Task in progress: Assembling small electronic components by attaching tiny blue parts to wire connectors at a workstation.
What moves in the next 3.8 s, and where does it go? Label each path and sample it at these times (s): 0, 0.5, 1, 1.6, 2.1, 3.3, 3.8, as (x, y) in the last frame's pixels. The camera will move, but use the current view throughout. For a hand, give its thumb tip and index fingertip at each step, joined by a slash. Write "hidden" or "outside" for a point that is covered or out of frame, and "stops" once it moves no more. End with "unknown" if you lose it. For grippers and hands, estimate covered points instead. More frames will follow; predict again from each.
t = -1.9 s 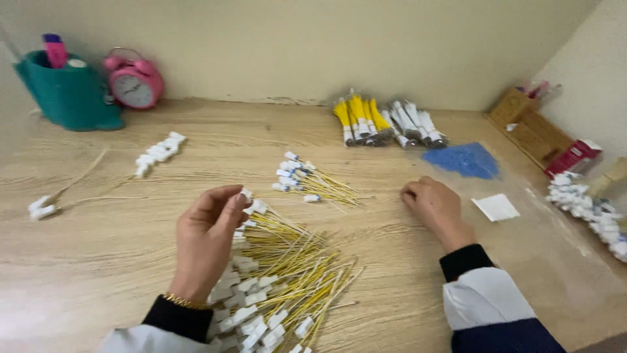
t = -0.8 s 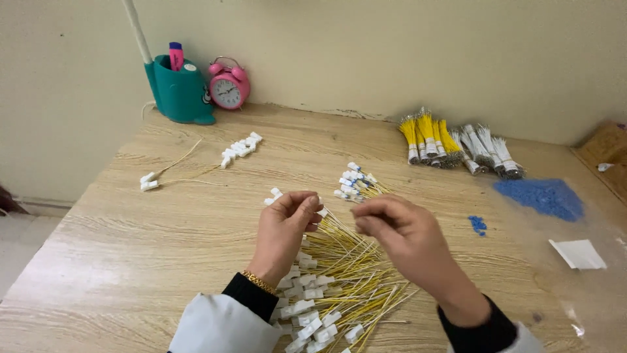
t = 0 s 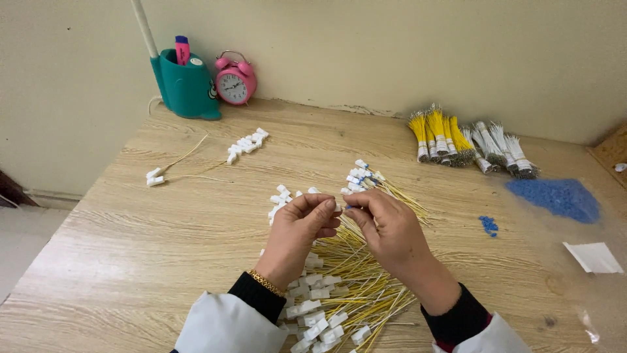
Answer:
left hand: (333, 201)/(334, 200) (334, 202)/(336, 202) (335, 203)/(337, 203) (337, 209)/(340, 212) (341, 207)/(343, 205) (306, 195)/(307, 179) (313, 196)/(319, 191)
right hand: (349, 210)/(345, 200) (346, 206)/(341, 199) (346, 212)/(345, 201) (347, 216)/(347, 212) (349, 211)/(346, 207) (328, 232)/(333, 231) (338, 221)/(337, 215)

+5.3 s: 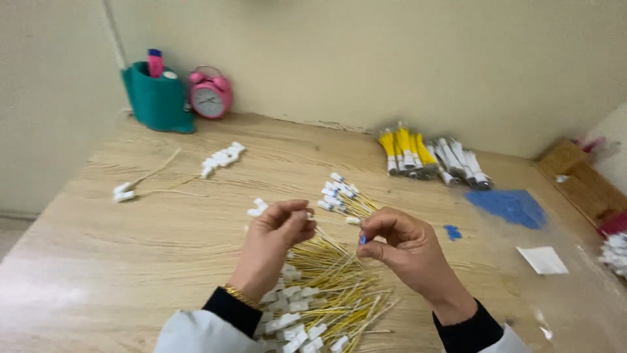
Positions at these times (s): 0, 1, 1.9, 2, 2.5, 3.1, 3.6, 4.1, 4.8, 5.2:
white connector with wires: (310, 216) (299, 224) (316, 218) (315, 218) (316, 220) (318, 224) (317, 224) (316, 225) hidden hidden
tiny blue clip: (363, 238) hidden (323, 219) (322, 220) (323, 221) (324, 224) (324, 224) (321, 226) hidden hidden
left hand: (303, 215)/(307, 208) (315, 225)/(306, 220) (307, 214)/(312, 208) (304, 213)/(312, 209) (306, 214)/(312, 212) (310, 219)/(312, 217) (308, 218)/(313, 216) (310, 220)/(313, 217) (269, 203)/(270, 186) (282, 208)/(283, 192)
right hand: (359, 249)/(363, 235) (315, 237)/(315, 214) (323, 226)/(322, 217) (322, 225)/(321, 215) (324, 226)/(320, 220) (322, 226)/(320, 223) (322, 227)/(320, 223) (319, 228)/(317, 226) (308, 228)/(315, 227) (309, 229)/(315, 228)

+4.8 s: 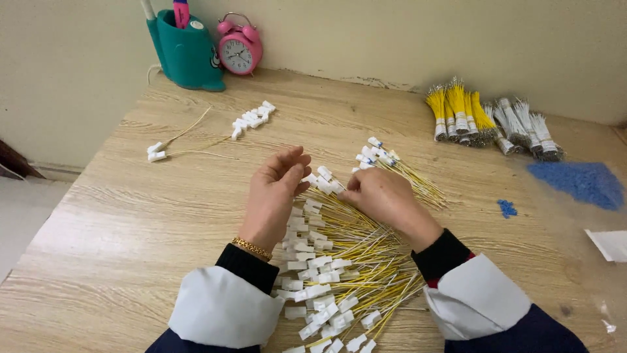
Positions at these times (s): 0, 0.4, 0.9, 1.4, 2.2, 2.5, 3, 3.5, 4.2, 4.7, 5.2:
white connector with wires: (336, 186) (335, 188) (339, 188) (334, 186) (332, 182) (327, 175) (331, 178) (353, 193) (347, 191) stops
tiny blue clip: hidden hidden hidden hidden hidden hidden hidden (362, 185) (347, 182) stops
left hand: (302, 167)/(303, 149) (316, 174)/(317, 157) (337, 188)/(330, 183) (327, 181)/(330, 181) (329, 181)/(333, 172) (320, 176)/(324, 165) (327, 180)/(328, 167) (349, 189)/(353, 182) (342, 185)/(345, 185) stops
right hand: (342, 197)/(349, 195) (344, 197)/(349, 197) (344, 198)/(352, 199) (509, 218)/(504, 215) (515, 223)/(513, 222) (500, 213)/(499, 211) (495, 194)/(493, 192) (369, 188)/(358, 180) (359, 190)/(356, 179) (350, 189)/(347, 186) (358, 178)/(351, 182)

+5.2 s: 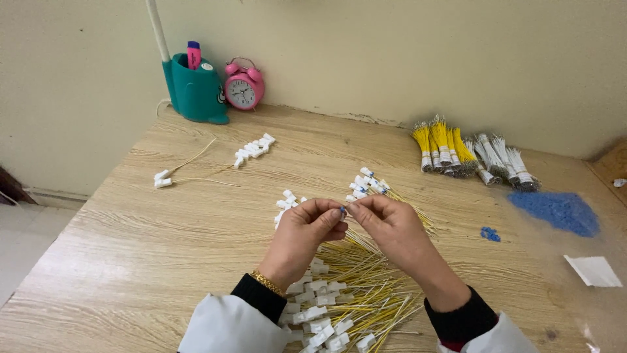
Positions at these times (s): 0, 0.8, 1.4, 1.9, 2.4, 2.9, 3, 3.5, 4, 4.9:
white connector with wires: (342, 216) hidden hidden hidden (342, 215) (344, 218) (345, 219) (344, 223) (364, 199) hidden
tiny blue clip: (342, 209) (346, 211) (345, 211) (348, 214) (350, 216) (350, 219) (350, 219) (348, 224) (369, 199) hidden
left hand: (338, 212)/(342, 209) (341, 212)/(344, 204) (342, 215)/(343, 214) (347, 218)/(347, 217) (333, 214)/(339, 203) (336, 215)/(340, 209) (337, 217)/(342, 213) (339, 220)/(341, 218) (297, 193)/(298, 175) (328, 209)/(329, 202)
right hand: (352, 205)/(346, 209) (348, 211)/(345, 210) (346, 218)/(346, 206) (348, 221)/(343, 211) (351, 223)/(348, 214) (352, 223)/(349, 216) (353, 223)/(348, 216) (351, 225)/(344, 219) (371, 210)/(367, 198) (346, 225)/(348, 222)

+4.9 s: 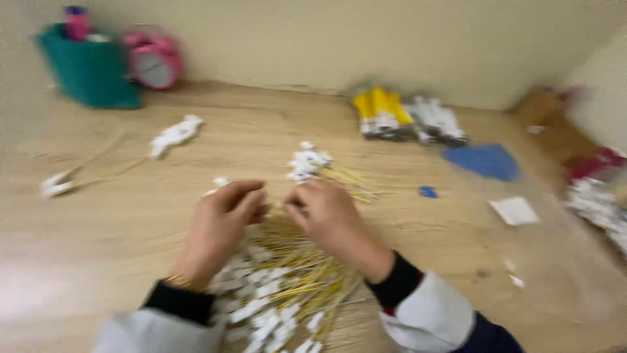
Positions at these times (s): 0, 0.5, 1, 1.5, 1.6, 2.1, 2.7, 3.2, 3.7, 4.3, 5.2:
white connector with wires: (273, 203) (259, 196) (261, 199) (260, 199) (261, 199) (263, 200) (270, 197) (267, 195) (265, 195) (267, 200) hidden
tiny blue clip: hidden hidden hidden hidden hidden hidden (282, 197) (269, 196) (268, 194) (270, 199) hidden
left hand: (262, 193)/(264, 185) (252, 192)/(258, 186) (255, 194)/(260, 188) (254, 193)/(259, 189) (255, 193)/(260, 189) (255, 194)/(261, 189) (262, 192)/(265, 186) (261, 190)/(262, 187) (259, 190)/(260, 187) (265, 196)/(265, 196) (235, 188)/(234, 168)
right hand: (284, 207)/(286, 203) (426, 191)/(421, 193) (422, 196)/(417, 188) (425, 195)/(420, 191) (425, 196)/(420, 192) (420, 192)/(419, 193) (281, 200)/(280, 191) (271, 200)/(267, 195) (269, 197)/(265, 195) (269, 198)/(264, 199) (274, 213)/(278, 211)

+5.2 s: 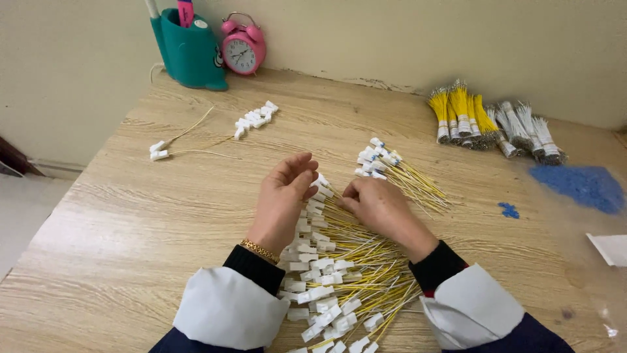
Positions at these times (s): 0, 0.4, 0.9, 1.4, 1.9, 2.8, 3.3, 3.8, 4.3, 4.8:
white connector with wires: hidden (335, 181) (324, 194) (325, 179) (318, 173) (317, 167) (319, 167) (320, 168) (333, 177) (339, 186)
tiny blue clip: hidden hidden hidden hidden hidden hidden hidden hidden (429, 196) (369, 191)
left hand: (310, 174)/(311, 155) (323, 165)/(314, 156) (317, 177)/(328, 172) (317, 167)/(331, 175) (312, 162)/(324, 157) (307, 163)/(318, 151) (310, 164)/(319, 153) (311, 164)/(321, 153) (332, 176)/(339, 164) (353, 185)/(359, 179)
right hand: (342, 204)/(344, 203) (358, 196)/(361, 195) (416, 185)/(411, 183) (509, 217)/(502, 209) (504, 213)/(497, 215) (502, 215)/(504, 216) (503, 213)/(502, 212) (489, 208)/(488, 208) (432, 201)/(427, 193) (376, 190)/(366, 188)

